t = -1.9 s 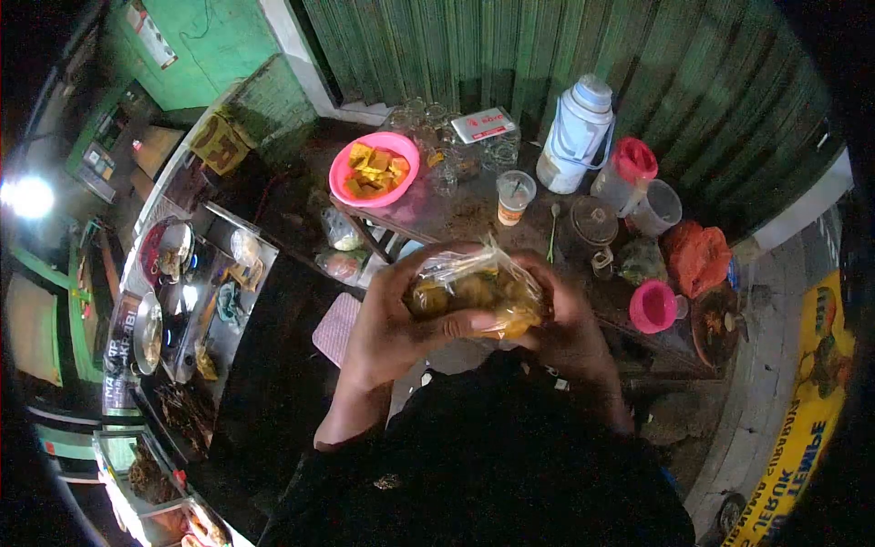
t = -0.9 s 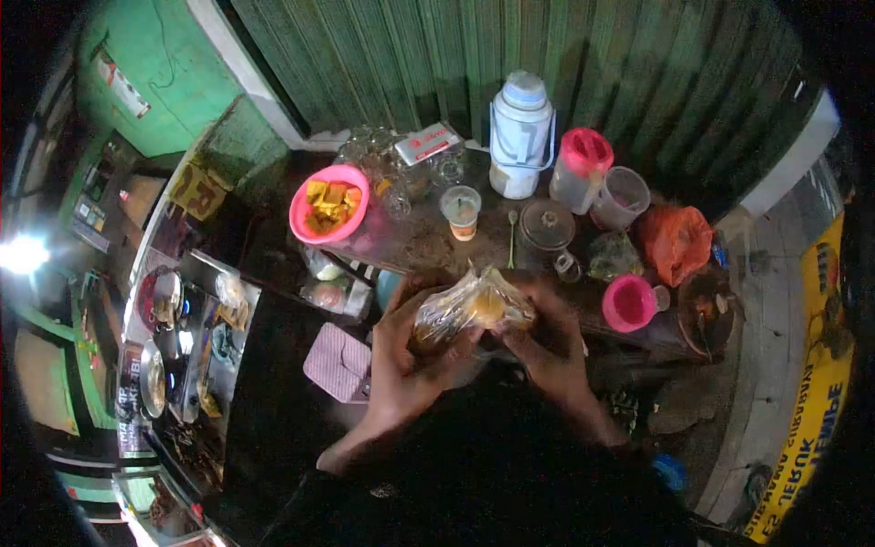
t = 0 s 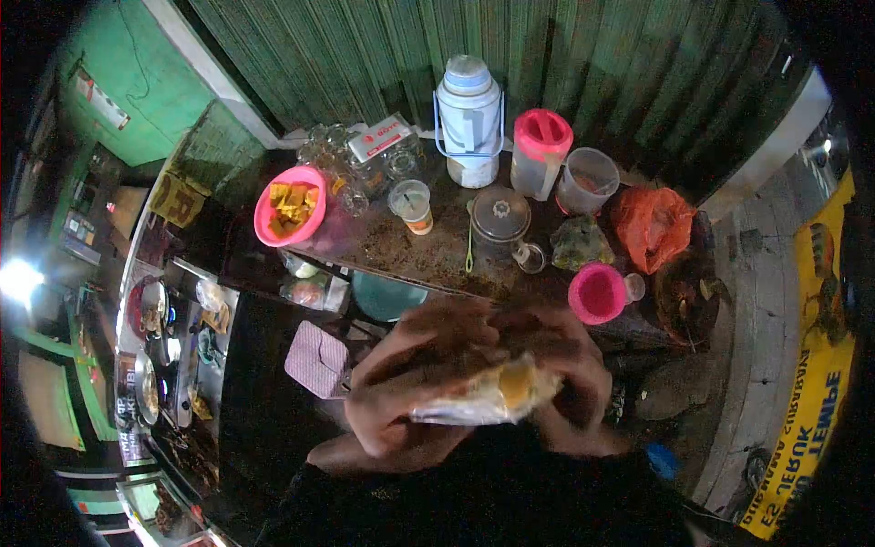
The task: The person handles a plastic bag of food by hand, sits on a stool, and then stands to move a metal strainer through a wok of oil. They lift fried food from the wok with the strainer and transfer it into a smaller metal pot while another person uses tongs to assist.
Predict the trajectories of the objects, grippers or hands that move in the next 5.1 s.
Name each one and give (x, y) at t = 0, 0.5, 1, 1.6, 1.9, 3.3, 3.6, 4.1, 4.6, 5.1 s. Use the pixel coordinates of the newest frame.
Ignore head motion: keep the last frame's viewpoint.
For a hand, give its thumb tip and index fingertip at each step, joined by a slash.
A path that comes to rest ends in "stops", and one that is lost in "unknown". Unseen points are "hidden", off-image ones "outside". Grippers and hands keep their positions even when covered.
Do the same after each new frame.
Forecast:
clear plastic bag of yellow food: (485, 391) (177, 416) (110, 402) (125, 414) (129, 416) (622, 283) (620, 284) (612, 279) (585, 287) hidden
left hand: (493, 414)/(489, 380) (347, 493)/(326, 444) (172, 433)/(162, 402) (176, 409)/(175, 396) (177, 408)/(175, 394) (610, 273)/(608, 270) (591, 281)/(598, 272) (583, 276)/(585, 265) (359, 426)/(360, 432) (355, 475)/(367, 478)
right hand: (507, 403)/(516, 361) (423, 434)/(415, 392) (240, 440)/(233, 413) (189, 393)/(198, 379) (186, 390)/(201, 370) (619, 294)/(622, 288) (622, 298)/(627, 289) (624, 292)/(634, 281) (658, 244)/(652, 228) (278, 373)/(279, 368)

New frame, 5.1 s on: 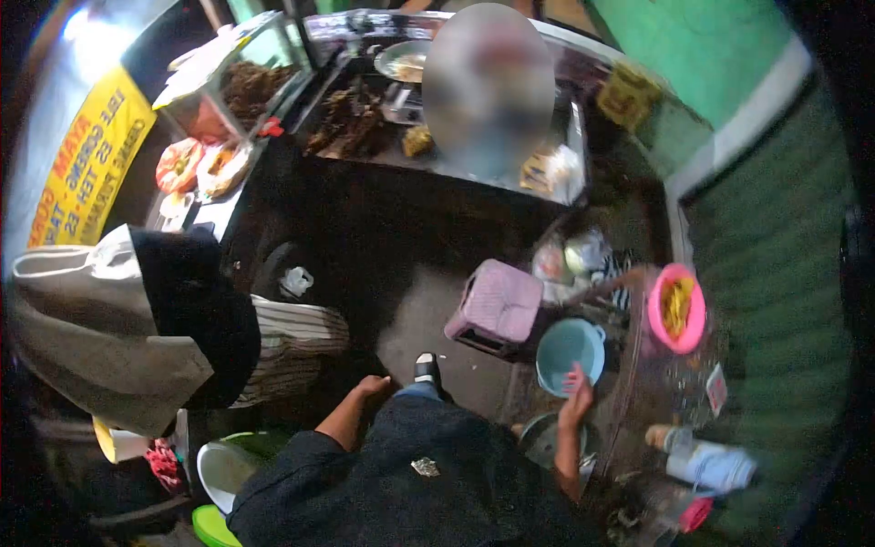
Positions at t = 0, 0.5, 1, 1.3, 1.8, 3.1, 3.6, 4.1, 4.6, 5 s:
metal mesh strainer with wire handle: (407, 68) (407, 68) (407, 68) (427, 59) (398, 56) (423, 61) stops
left hand: (391, 378)/(385, 385) (331, 389)/(337, 392) (300, 294)/(304, 298) (296, 254)/(301, 259) (302, 233)/(307, 237) (301, 205)/(308, 209) (307, 227)/(313, 232) (313, 214)/(320, 218) (327, 199)/(332, 205) (333, 205)/(338, 209)
right hand: (581, 379)/(574, 366) (430, 247)/(438, 253) (386, 94)/(406, 82) (422, 75)/(428, 79) (410, 74)/(411, 73) (420, 76)/(417, 75) (421, 72)/(419, 70) (432, 78)/(434, 75) (438, 77)/(434, 76) (440, 78)/(436, 76)

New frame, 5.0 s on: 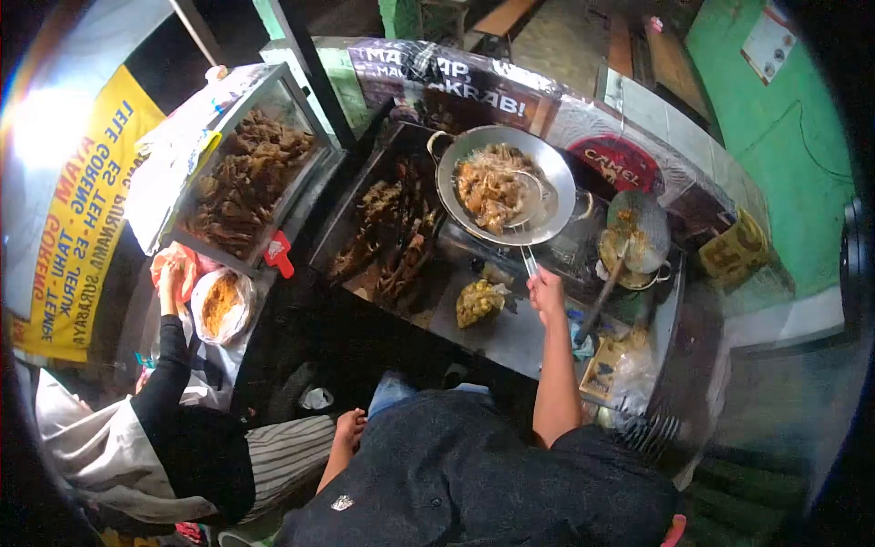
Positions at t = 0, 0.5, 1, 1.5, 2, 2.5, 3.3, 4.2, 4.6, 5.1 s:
metal mesh strainer with wire handle: (520, 202) (498, 212) (490, 224) (535, 235) (556, 239) (555, 235) (521, 232) (566, 233) (587, 224) (588, 223)
batch of fried chicken pieces: (489, 191) (485, 188) (476, 191) (504, 198) (510, 201) (513, 199) (498, 194) (515, 189) stops
left hand: (358, 408)/(364, 413) (350, 434)/(357, 436) (377, 462)/(385, 466) (383, 430)/(390, 433) (394, 442)/(402, 445) (396, 445)/(403, 447) (395, 450)/(400, 452) (397, 428)/(403, 431) (446, 429)/(450, 430) (457, 437)/(462, 441)
right hand: (532, 271)/(526, 262) (504, 269)/(499, 267) (516, 270)/(515, 267) (555, 293)/(554, 288) (570, 302)/(568, 295) (575, 302)/(572, 292) (563, 287)/(561, 283) (579, 299)/(574, 289) (601, 289)/(596, 281) (607, 285)/(602, 278)

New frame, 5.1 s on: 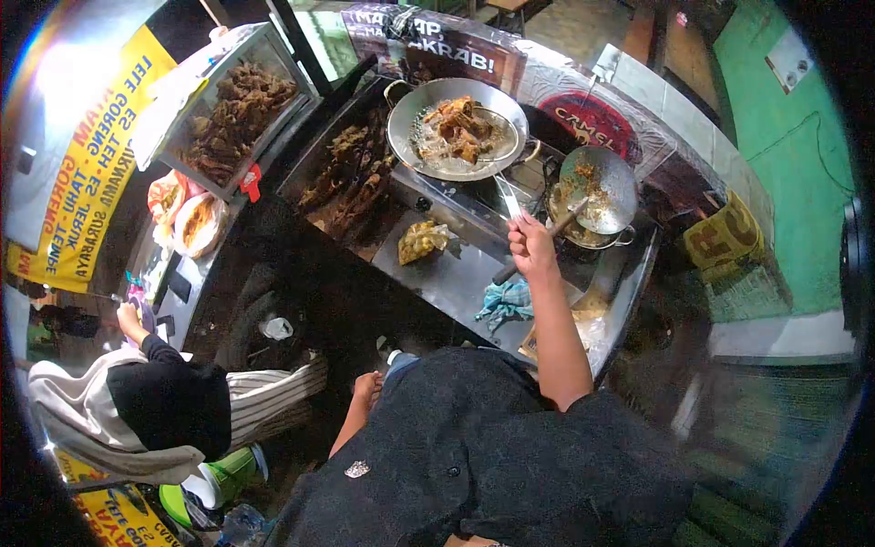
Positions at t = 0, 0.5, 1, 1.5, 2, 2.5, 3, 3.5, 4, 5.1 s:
metal mesh strainer with wire handle: (488, 142) (551, 154) (632, 201) (625, 209) (616, 204) (589, 192) (589, 201) (587, 207) (587, 210) (584, 195)
batch of fried chicken pieces: (459, 130) (534, 138) (616, 181) (607, 190) (593, 184) (561, 174) (561, 173) (571, 182) (569, 182) (552, 183)
left hand: (377, 370)/(383, 375) (378, 363)/(383, 370) (409, 320)/(409, 327) (517, 269)/(516, 275) (516, 270)/(514, 278) (507, 264)/(500, 277) (503, 263)/(497, 273) stops
right hand: (519, 215)/(515, 208) (577, 251)/(573, 238) (630, 280)/(632, 270) (614, 283)/(616, 274) (638, 221)/(645, 219) (646, 181)/(642, 186) (657, 211)/(646, 209) (668, 226)/(653, 226) (653, 255)/(648, 250) (629, 305)/(622, 281)

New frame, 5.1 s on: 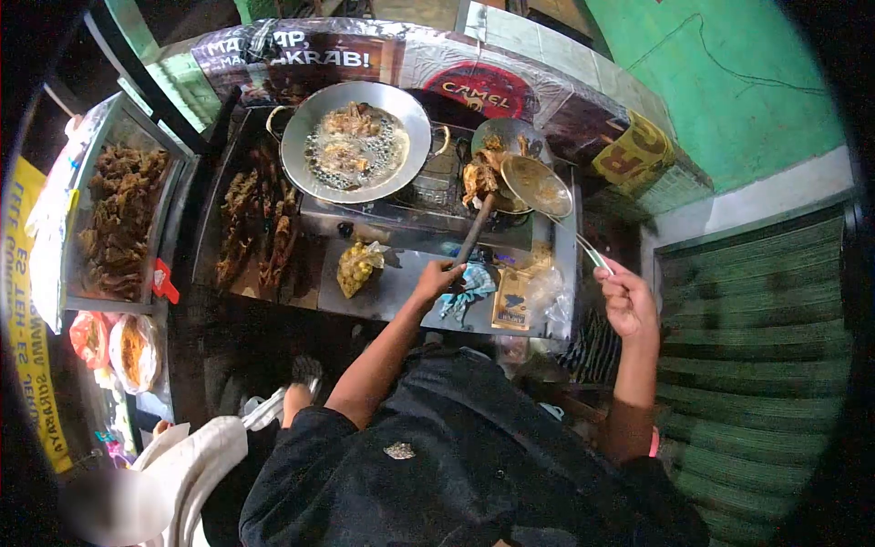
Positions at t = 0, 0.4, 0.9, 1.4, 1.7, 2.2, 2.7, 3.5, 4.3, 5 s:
metal mesh strainer with wire handle: (540, 189) (451, 206) (475, 213) (466, 226) (441, 227) (442, 204) (465, 189) (510, 155) (492, 144) (491, 143)
large skimmer with wooden handle: (498, 164) (510, 167) (510, 167) (508, 165) (504, 168) (503, 166) (505, 165) (492, 204) (509, 173) (507, 181)
batch of fried chicken pieces: (485, 174) (504, 170) (506, 170) (504, 170) (500, 171) (499, 170) (505, 167) hidden (526, 163) (526, 161)
left hand: (465, 266)/(463, 273) (463, 275)/(462, 278) (463, 278)/(461, 283) (465, 281)/(460, 283) (469, 285)/(462, 289) stops
right hand: (614, 278)/(598, 256) (548, 291)/(542, 281) (573, 282)/(556, 270) (533, 261)/(525, 257) (497, 256)/(491, 253) (510, 250)/(504, 244) (550, 259)/(533, 239) (542, 265)/(546, 231) (528, 267)/(533, 220) (527, 262)/(535, 215)

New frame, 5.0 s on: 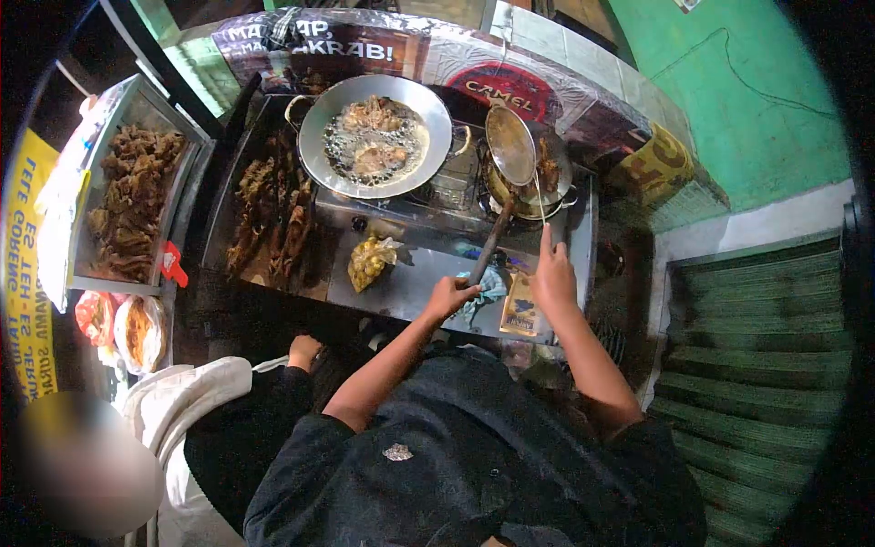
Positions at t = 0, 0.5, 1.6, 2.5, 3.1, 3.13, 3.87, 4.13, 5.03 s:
metal mesh strainer with wire handle: (513, 148) (525, 164) (609, 166) (584, 153) (447, 99) (444, 100) (418, 109) (403, 101) (376, 141)
large skimmer with wooden handle: (526, 187) (511, 203) (527, 170) (523, 174) (536, 172) (538, 169) (531, 168) stops
batch of fried chicken pieces: (547, 168) hidden (533, 172) (528, 172) (548, 175) (546, 174) (535, 173) stops
left hand: (481, 286)/(471, 295) (479, 285)/(470, 293) (505, 272)/(491, 275) (503, 274)/(492, 276) (493, 286)/(486, 297) (488, 292)/(481, 303) (382, 391)/(383, 395) (311, 363)/(315, 353) (247, 365)/(257, 347)
right hand: (541, 271)/(553, 224) (564, 287)/(569, 244) (609, 287)/(621, 256) (601, 281)/(610, 253) (504, 173)/(496, 145) (498, 174)/(491, 146) (490, 163)/(477, 139) (474, 151)/(460, 130) (467, 196)/(447, 172)

